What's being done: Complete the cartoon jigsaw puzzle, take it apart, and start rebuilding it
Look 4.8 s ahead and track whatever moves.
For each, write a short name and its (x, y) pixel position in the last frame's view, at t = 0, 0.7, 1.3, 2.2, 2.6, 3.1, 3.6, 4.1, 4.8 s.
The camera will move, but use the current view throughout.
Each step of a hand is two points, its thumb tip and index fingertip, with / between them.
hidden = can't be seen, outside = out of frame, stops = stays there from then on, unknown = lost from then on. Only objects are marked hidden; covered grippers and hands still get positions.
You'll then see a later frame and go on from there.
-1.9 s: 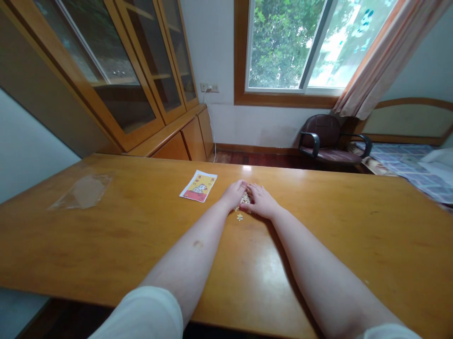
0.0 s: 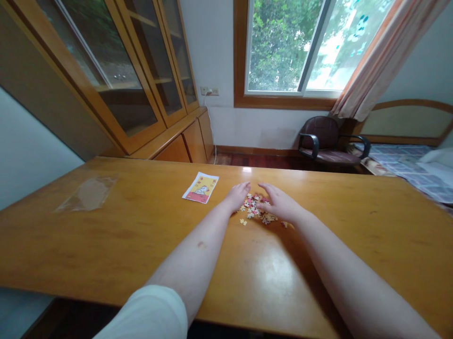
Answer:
pile of jigsaw puzzle pieces: (256, 207) (249, 217) (253, 212) (258, 212) (253, 209) stops
left hand: (251, 186)/(252, 185) (260, 199)/(262, 194) (255, 194)/(256, 199) (261, 210)/(260, 209) (255, 195)/(258, 193) (252, 190)/(254, 188) (251, 190)/(252, 188) (254, 189)/(253, 186) (254, 190)/(254, 188)
right hand: (255, 206)/(256, 185) (255, 202)/(255, 197) (256, 195)/(259, 197) (260, 190)/(263, 196) (256, 193)/(256, 195) (258, 191)/(261, 195) (255, 266)/(253, 251) (254, 193)/(256, 193) (256, 189)/(257, 193)

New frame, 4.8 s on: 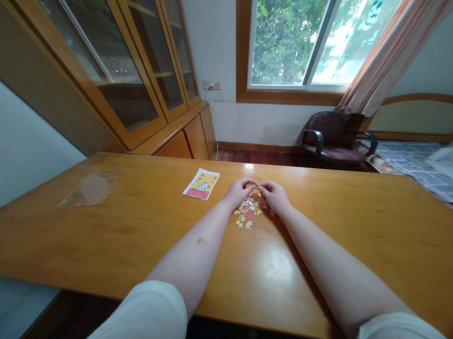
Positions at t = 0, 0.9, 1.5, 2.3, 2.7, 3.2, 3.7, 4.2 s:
pile of jigsaw puzzle pieces: (251, 205) (246, 205) (243, 205) (258, 199) (248, 198) (250, 200) (253, 199) (252, 192)
left hand: (256, 187)/(256, 185) (246, 177)/(249, 183) (241, 173)/(252, 181) unknown
right hand: (257, 186)/(258, 190) (254, 192)/(257, 191) (241, 204)/(243, 196) (233, 230)/(231, 203) (243, 208)/(252, 187) (250, 195)/(249, 186) (257, 184)/(253, 184) (250, 199)/(256, 183)

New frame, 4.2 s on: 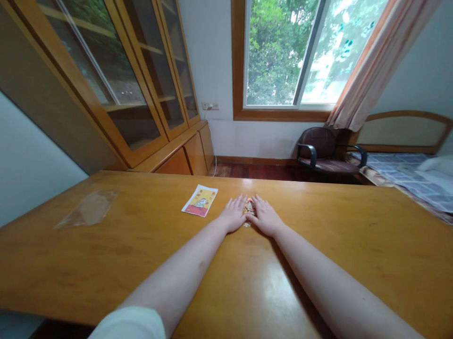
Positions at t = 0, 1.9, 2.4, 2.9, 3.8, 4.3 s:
left hand: (248, 213)/(246, 197) (241, 201)/(241, 192) (240, 200)/(241, 192) (231, 203)/(229, 192) (239, 204)/(229, 193) (240, 205)/(230, 193)

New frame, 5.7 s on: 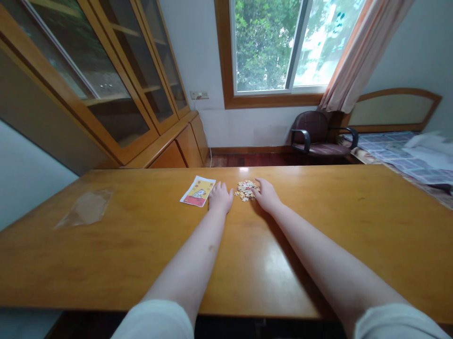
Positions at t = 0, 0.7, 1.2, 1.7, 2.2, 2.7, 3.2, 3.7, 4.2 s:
left hand: (231, 190)/(225, 184) (246, 205)/(246, 203) (245, 202)/(245, 203) (246, 203)/(245, 203) (245, 200)/(245, 201) (245, 199)/(245, 200) (245, 199)/(245, 200) (244, 201)/(248, 202) (242, 203)/(247, 207)
right hand: (253, 188)/(254, 179) (265, 193)/(263, 194) (258, 199)/(260, 195) (259, 196)/(259, 197) (262, 196)/(262, 200) (263, 196)/(263, 197) (264, 197)/(262, 197) (255, 202)/(254, 205) (261, 198)/(260, 197)

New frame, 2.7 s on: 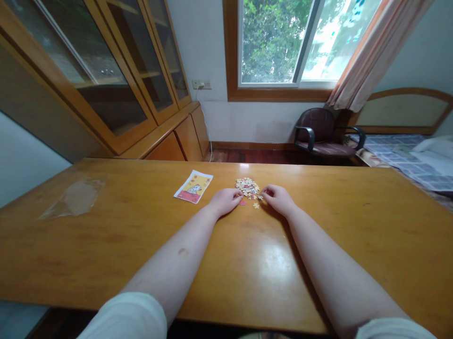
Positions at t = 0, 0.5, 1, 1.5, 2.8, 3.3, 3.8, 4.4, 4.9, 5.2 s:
left hand: (242, 198)/(242, 199) (242, 197)/(243, 199) (241, 200)/(245, 200) (239, 202)/(243, 206) (242, 207)/(249, 212) (239, 201)/(246, 203) (241, 202)/(250, 204) (236, 198)/(245, 195) stops
right hand: (262, 195)/(261, 196) (263, 197)/(261, 196) (253, 201)/(252, 204) (259, 197)/(259, 196) (260, 199)/(255, 199) (256, 201)/(257, 202) (255, 207)/(252, 197) (254, 201)/(250, 200) (259, 199)/(254, 201) (258, 202)/(252, 205)

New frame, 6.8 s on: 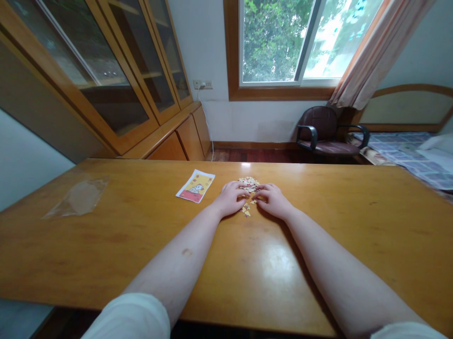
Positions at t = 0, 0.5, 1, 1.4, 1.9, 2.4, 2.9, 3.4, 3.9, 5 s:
left hand: (245, 200)/(251, 198) (244, 204)/(254, 202) (245, 205)/(252, 209) (245, 203)/(252, 206) (244, 202)/(252, 204) (243, 195)/(248, 190) (247, 201)/(249, 197) (248, 202)/(248, 199) (246, 195)/(246, 199) (242, 194)/(244, 194)
right hand: (259, 200)/(253, 199) (262, 197)/(256, 200) (263, 197)/(255, 201) (263, 197)/(255, 200) (266, 194)/(258, 195) (257, 201)/(256, 196) (260, 197)/(256, 194) (254, 204)/(250, 197) (253, 205)/(249, 193) (258, 202)/(251, 201)

